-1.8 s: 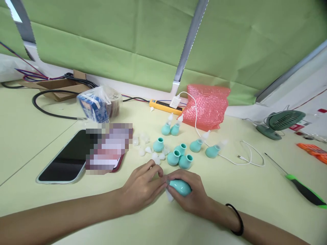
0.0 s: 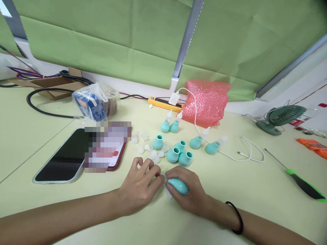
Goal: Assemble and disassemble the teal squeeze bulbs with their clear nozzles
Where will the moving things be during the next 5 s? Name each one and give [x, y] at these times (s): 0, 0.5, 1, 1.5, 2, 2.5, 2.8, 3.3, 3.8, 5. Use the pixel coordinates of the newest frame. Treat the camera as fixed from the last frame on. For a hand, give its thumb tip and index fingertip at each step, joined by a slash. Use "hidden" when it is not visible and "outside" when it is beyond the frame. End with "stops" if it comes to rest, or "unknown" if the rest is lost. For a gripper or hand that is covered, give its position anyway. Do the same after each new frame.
translucent white nozzle tip: [168, 194] [168, 194] [168, 194] [168, 194] [168, 194] [168, 194] [168, 194] [168, 194] [168, 194] [161, 187]
left hand: [157, 177]/[161, 179] [158, 179]/[160, 179] [156, 178]/[159, 178] [156, 178]/[158, 180] [157, 180]/[158, 183] [160, 177]/[159, 181] [161, 174]/[159, 178] [164, 181]/[168, 176] [161, 178]/[167, 178] [164, 196]/[157, 198]
right hand: [170, 184]/[168, 181] [169, 190]/[167, 179] [167, 200]/[165, 179] [164, 203]/[165, 182] [166, 189]/[168, 186] [166, 189]/[166, 185] [166, 188]/[167, 184] [168, 185]/[166, 182] [168, 184]/[166, 180] [170, 182]/[168, 176]

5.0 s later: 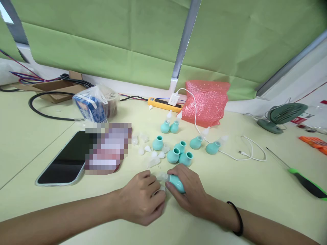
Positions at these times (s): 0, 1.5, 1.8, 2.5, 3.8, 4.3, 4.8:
teal squeeze bulb: [176, 183] [175, 211] [183, 199] [174, 171] stops
teal squeeze bulb: [196, 143] [196, 143] [196, 143] [196, 143] [201, 137] hidden hidden
clear plastic nozzle: [163, 178] [164, 211] [167, 203] [158, 173] [159, 177] stops
translucent white nozzle tip: [161, 188] [159, 172] [159, 172] hidden hidden hidden hidden
translucent white nozzle tip: [206, 131] [206, 131] [206, 131] [206, 131] hidden [181, 194] [173, 200]
left hand: [164, 197]/[157, 199] [172, 227]/[159, 211] [172, 210]/[165, 201] [151, 171]/[159, 168] [160, 180]/[162, 175] [159, 186]/[164, 179] [167, 198]/[170, 206]
right hand: [170, 183]/[168, 177] [172, 220]/[171, 212] [176, 206]/[173, 198] [178, 175]/[175, 167] [203, 139]/[196, 138] [184, 210]/[195, 221] [174, 219]/[177, 223]

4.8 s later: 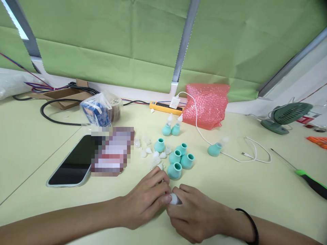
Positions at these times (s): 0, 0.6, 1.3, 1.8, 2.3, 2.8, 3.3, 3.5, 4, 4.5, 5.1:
teal squeeze bulb: hidden hidden [185, 210] [180, 199] [179, 198] [175, 195] [177, 202] [179, 201] [177, 202] [185, 225] [190, 219]
clear plastic nozzle: hidden hidden [172, 196] [164, 190] [166, 190] [165, 190] [164, 192] [164, 189] [163, 190] [165, 216] [166, 194]
translucent white nozzle tip: [174, 199] [173, 196] [150, 171] [136, 156] stops
left hand: [168, 197]/[171, 204] [170, 187]/[164, 202] [152, 156]/[154, 157] [163, 194]/[169, 187] [163, 188]/[166, 188] [164, 186]/[167, 189] [159, 183]/[161, 188] [160, 178]/[161, 185] [151, 155]/[154, 156] [178, 229]/[164, 224] outside
right hand: [175, 217]/[178, 222] [177, 214]/[178, 219] [181, 208]/[175, 202] [173, 197]/[169, 194] [171, 196]/[169, 196] [173, 195]/[169, 198] [171, 200]/[168, 201] [172, 199]/[169, 197] [172, 201]/[169, 199] [175, 230]/[175, 218] outside/[178, 227]

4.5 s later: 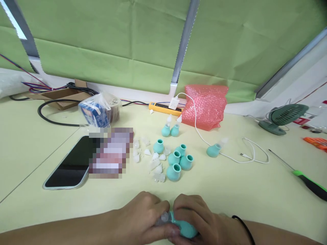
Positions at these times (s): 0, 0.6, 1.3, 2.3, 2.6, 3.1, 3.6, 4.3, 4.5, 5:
teal squeeze bulb: [185, 227] [190, 222] [196, 144] [189, 146] stops
teal squeeze bulb: [214, 150] [214, 150] hidden [219, 182] [167, 216] [162, 215] [151, 202] [149, 216] [150, 218] [154, 211]
clear plastic nozzle: [165, 218] [165, 196] [166, 180] [161, 168] [161, 168] [161, 168] hidden hidden hidden hidden
clear plastic nozzle: [221, 144] [221, 144] hidden [238, 167] [185, 208] [179, 211] [161, 181] [155, 185] [153, 187] [152, 188]
translucent white nozzle tip: [225, 141] [225, 141] hidden [252, 160] [199, 204] [191, 202] [160, 157] stops
left hand: [178, 231]/[163, 226] outside [153, 180]/[162, 174] [157, 186]/[162, 183] [177, 243]/[178, 202] [171, 227]/[173, 219] [161, 186]/[160, 196] [158, 190]/[156, 187] [158, 192]/[155, 190] [160, 196]/[151, 193]
right hand: [175, 232]/[175, 220] outside/[177, 230] [197, 143]/[200, 142] [235, 172]/[234, 160] [185, 217]/[192, 200] [178, 180]/[192, 200] [164, 154]/[172, 161] [163, 192]/[159, 193] [162, 193]/[159, 193] [163, 190]/[159, 194]

